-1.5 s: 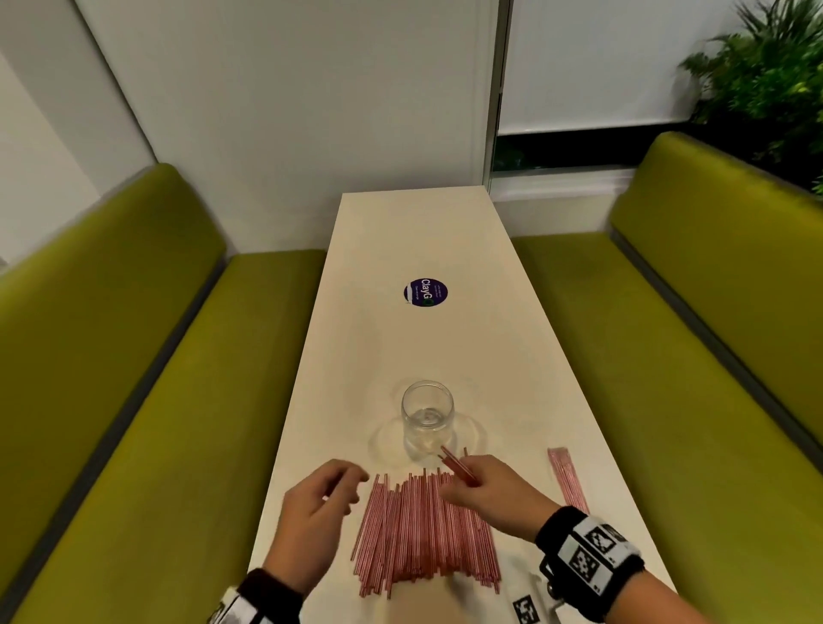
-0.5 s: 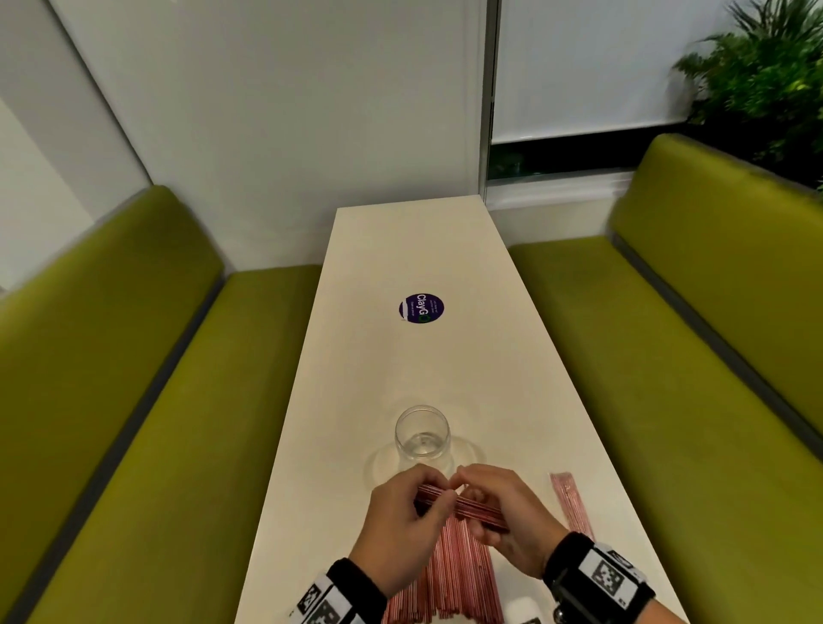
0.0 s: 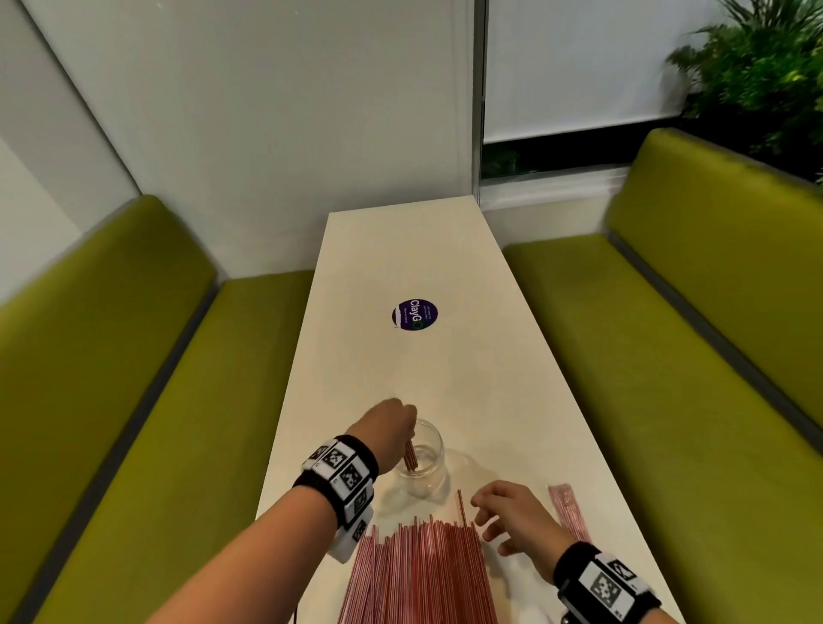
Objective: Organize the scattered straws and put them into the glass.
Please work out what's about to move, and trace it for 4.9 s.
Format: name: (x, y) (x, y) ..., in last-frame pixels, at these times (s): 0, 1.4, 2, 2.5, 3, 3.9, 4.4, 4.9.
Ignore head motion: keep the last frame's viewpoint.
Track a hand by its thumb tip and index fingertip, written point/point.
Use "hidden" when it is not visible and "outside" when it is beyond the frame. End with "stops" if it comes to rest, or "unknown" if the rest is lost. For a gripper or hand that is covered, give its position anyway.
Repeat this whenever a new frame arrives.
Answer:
bunch of red striped straws: hidden hidden (454, 557) (441, 582) (432, 550) (399, 429) (418, 435) hidden
left hand: (407, 425)/(405, 427) (382, 574)/(384, 593) (380, 580)/(385, 610) (433, 554)/(444, 571) (427, 543)/(439, 550) (383, 408)/(389, 410) (422, 412)/(423, 399) (436, 426)/(432, 394)
right hand: (478, 502)/(472, 511) (455, 563)/(469, 570) (458, 564)/(453, 577) (426, 595)/(429, 594) (446, 567)/(437, 524) (486, 514)/(479, 527) (515, 518)/(509, 530) (523, 528)/(518, 539)

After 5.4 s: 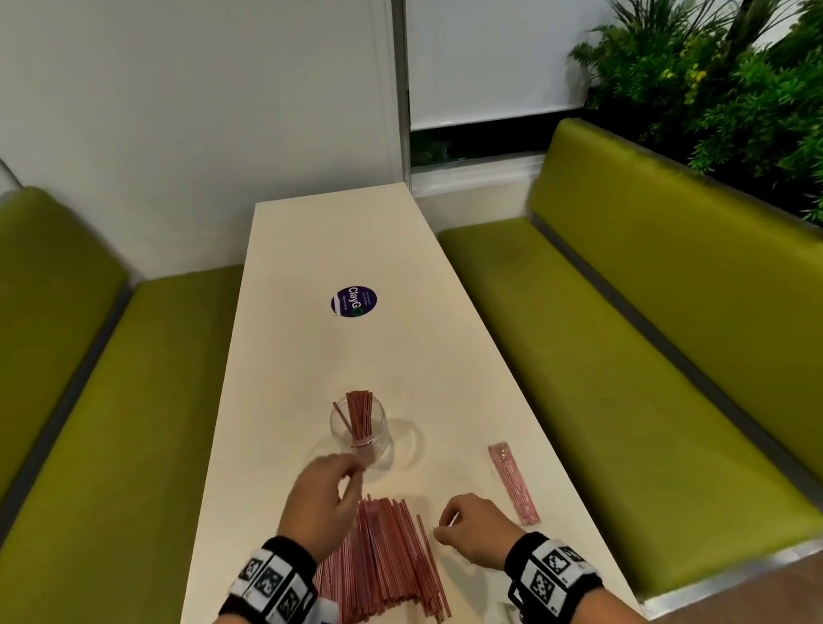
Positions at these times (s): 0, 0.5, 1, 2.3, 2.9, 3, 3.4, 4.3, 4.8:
bunch of red striped straws: hidden hidden (410, 546) (368, 501) (373, 518) (378, 514) (386, 496) (346, 417) (365, 435)
left hand: (362, 474)/(369, 471) (383, 580)/(388, 531) (370, 541)/(369, 521) (355, 482)/(376, 479) (369, 481)/(373, 486) (379, 489)/(381, 496) (377, 488)/(379, 490) (335, 390)/(336, 396) (354, 427)/(353, 438)
right hand: (434, 530)/(440, 531) (403, 543)/(407, 535) (403, 542)/(415, 542) (376, 492)/(373, 515) (381, 525)/(377, 539) (384, 523)/(383, 535) (392, 508)/(395, 518) (430, 476)/(426, 484) (442, 484)/(435, 490)

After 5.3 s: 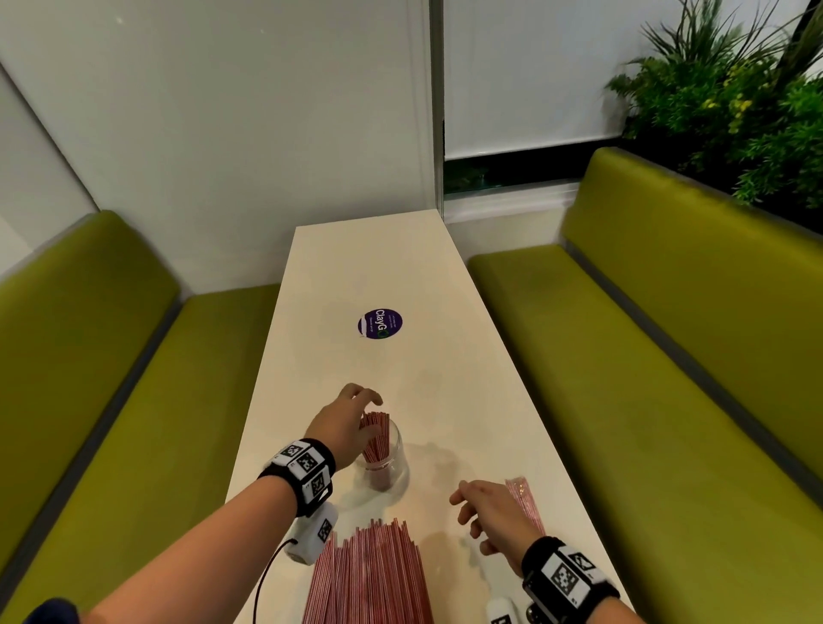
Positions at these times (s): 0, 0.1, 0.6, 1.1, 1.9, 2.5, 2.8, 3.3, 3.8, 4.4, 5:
bunch of red striped straws: hidden hidden hidden hidden (411, 579) (379, 553) (376, 540) (390, 531) (394, 516) (366, 418) (374, 441)
left hand: (374, 425)/(378, 405) (364, 420)/(368, 404) (360, 439)/(352, 409) (356, 563)/(364, 566) (340, 589)/(348, 592) (375, 539)/(382, 554) (354, 519)/(364, 528) (369, 521)/(367, 517) (387, 502)/(390, 500) (351, 407)/(358, 409) (369, 426)/(373, 415)
right hand: (464, 485)/(452, 507) (458, 492)/(447, 513) (441, 532)/(440, 538) (402, 569)/(420, 561) (409, 561)/(414, 568) (379, 580)/(389, 579) (388, 536)/(390, 545) (403, 534)/(401, 539) (406, 517)/(404, 520) (439, 488)/(428, 488) (445, 498)/(430, 490)

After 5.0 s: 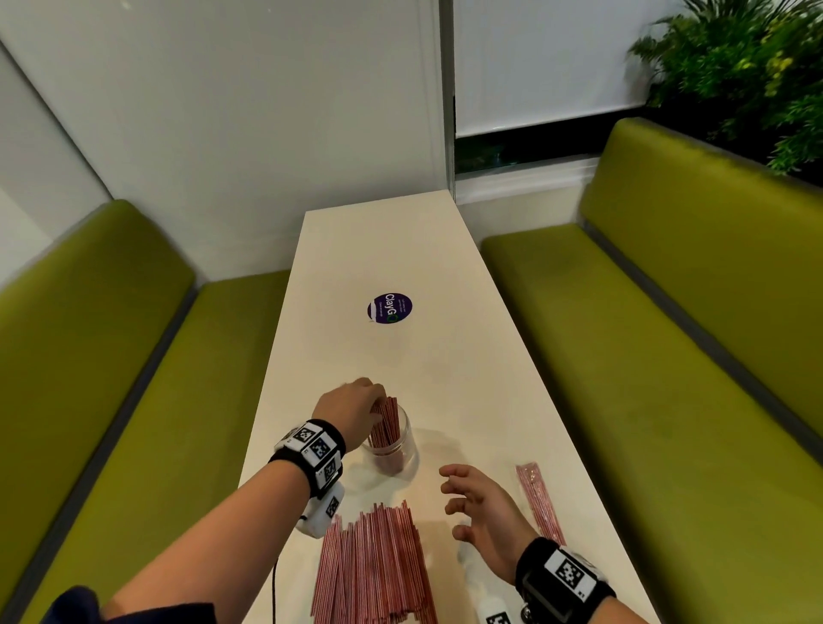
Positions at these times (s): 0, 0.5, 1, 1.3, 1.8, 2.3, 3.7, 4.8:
bunch of red striped straws: hidden hidden hidden hidden (412, 554) (409, 542) (384, 532) (371, 418)
left hand: (377, 411)/(382, 400) (378, 417)/(368, 381) (363, 518)/(371, 522) (348, 539)/(357, 540) (343, 560)/(353, 565) (356, 546)/(362, 541) (384, 519)/(377, 526) (362, 402)/(364, 408)
right hand: (453, 484)/(438, 476) (447, 512)/(438, 509) (411, 563)/(418, 557) (401, 563)/(413, 547) (419, 556)/(417, 564) (407, 549)/(410, 556) (391, 514)/(394, 517) (447, 472)/(443, 473)

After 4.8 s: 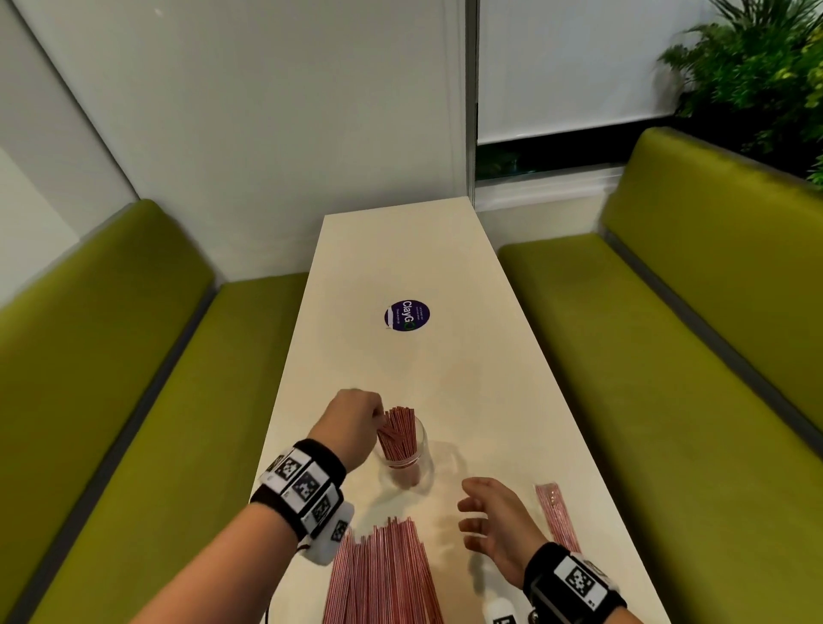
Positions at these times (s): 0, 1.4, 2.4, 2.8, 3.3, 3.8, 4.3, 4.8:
left hand: (380, 413)/(381, 419) (408, 431)/(402, 392) (357, 586)/(365, 599) (344, 605)/(352, 616) (344, 605)/(352, 617) (345, 593)/(353, 608) (340, 583)/(348, 599) (340, 565)/(349, 577)
right hand: (465, 490)/(461, 490) (474, 520)/(469, 511) (427, 588)/(432, 591) (408, 577)/(420, 577) (425, 577)/(421, 577) (424, 575)/(425, 559) (428, 571)/(429, 548) (404, 548)/(402, 561)

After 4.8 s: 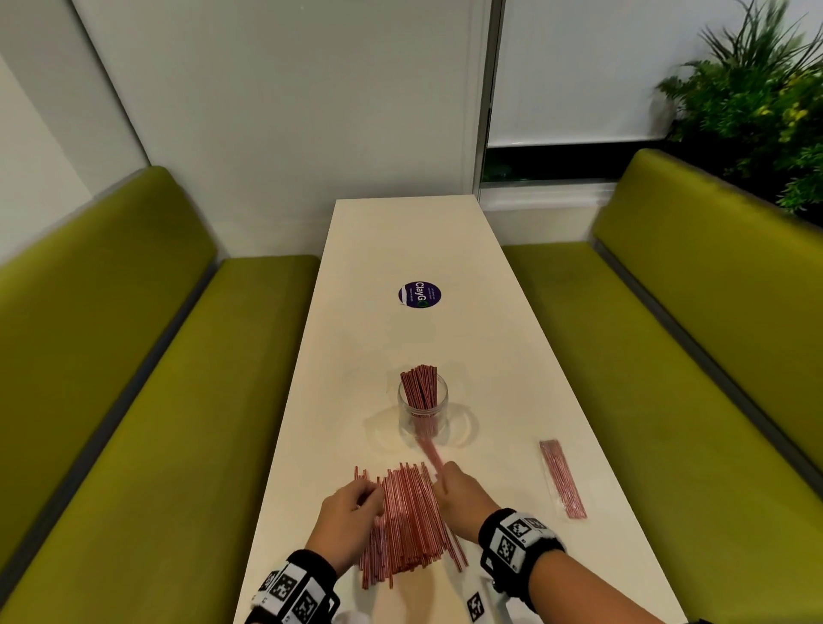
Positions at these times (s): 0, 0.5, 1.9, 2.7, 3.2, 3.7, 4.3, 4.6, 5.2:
bunch of red striped straws: (436, 463) (403, 500) (394, 494) (375, 496) (417, 472) (422, 463) (435, 455) (435, 432) (441, 414)
left hand: (378, 487)/(385, 497) (398, 484)/(395, 501) (387, 495)/(388, 493) (364, 500)/(367, 502) (404, 484)/(409, 481) (413, 474)/(427, 476) (431, 472)/(436, 448) (428, 445)/(431, 418) (444, 448)/(438, 418)
right hand: (433, 477)/(431, 488) (400, 506)/(400, 520) (446, 485)/(455, 499) (434, 504)/(444, 512) (412, 490)/(414, 493) (415, 479)/(413, 483) (428, 472)/(412, 468) (431, 448)/(413, 433) (433, 426)/(419, 438)

